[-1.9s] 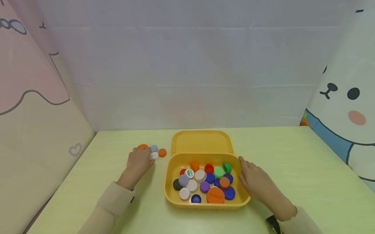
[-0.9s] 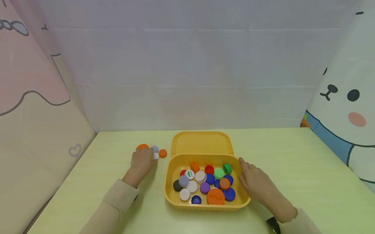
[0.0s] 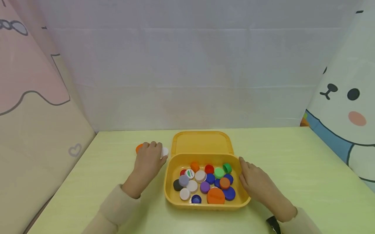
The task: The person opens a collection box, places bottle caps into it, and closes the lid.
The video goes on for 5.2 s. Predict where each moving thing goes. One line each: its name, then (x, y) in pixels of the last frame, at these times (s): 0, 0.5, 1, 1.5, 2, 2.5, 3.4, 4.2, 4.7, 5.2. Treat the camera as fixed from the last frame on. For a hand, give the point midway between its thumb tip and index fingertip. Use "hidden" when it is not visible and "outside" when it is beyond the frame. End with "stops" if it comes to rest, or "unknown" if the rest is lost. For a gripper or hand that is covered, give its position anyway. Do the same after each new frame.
white bottle cap: (165, 151) (187, 167) (194, 181) stops
left hand: (162, 156) (184, 170) (193, 182) (194, 184) (184, 170) (168, 157) (160, 154) (161, 154) (161, 153) (163, 150)

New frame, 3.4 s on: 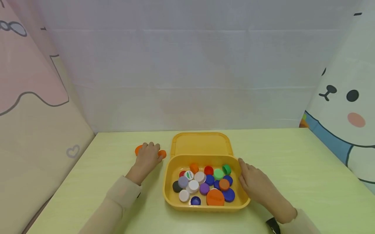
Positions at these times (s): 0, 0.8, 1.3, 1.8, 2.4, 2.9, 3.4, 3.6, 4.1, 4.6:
small orange bottle cap: (162, 154) (163, 154) (162, 153) (164, 148) (182, 158) (186, 168) (185, 170) (185, 170) (182, 167) (182, 167)
left hand: (159, 155) (161, 155) (160, 154) (162, 151) (180, 160) (184, 170) (181, 172) (181, 172) (181, 165) (166, 151)

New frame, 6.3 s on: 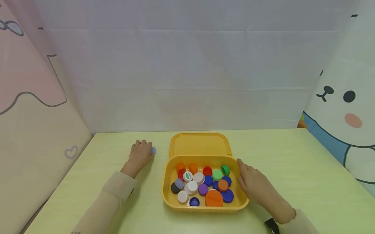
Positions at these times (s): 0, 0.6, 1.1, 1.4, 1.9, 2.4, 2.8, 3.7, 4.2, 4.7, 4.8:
pale blue bottle cap: (153, 151) (155, 150) (163, 149) (169, 151) (184, 167) (186, 177) stops
left hand: (150, 152) (153, 150) (161, 152) (168, 154) (182, 168) (184, 178) (184, 179) (167, 156) (148, 149) (136, 152) (135, 152)

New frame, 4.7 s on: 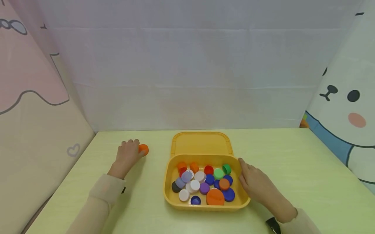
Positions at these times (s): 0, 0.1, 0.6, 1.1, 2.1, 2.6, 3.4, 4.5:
large orange bottle cap: (142, 150) (142, 150) (142, 150) (143, 150) (153, 144) (172, 154) (187, 181) (188, 185)
left hand: (139, 151) (138, 151) (139, 153) (140, 153) (150, 148) (170, 158) (187, 182) (186, 186)

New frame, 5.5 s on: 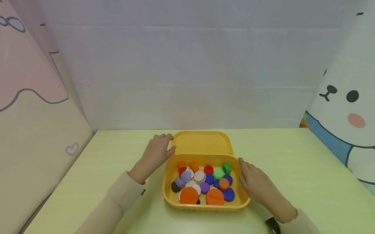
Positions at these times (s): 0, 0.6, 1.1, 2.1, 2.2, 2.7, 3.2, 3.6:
left hand: (173, 145) (167, 145) (167, 149) (167, 149) (167, 149) (167, 146) (168, 142) (167, 140)

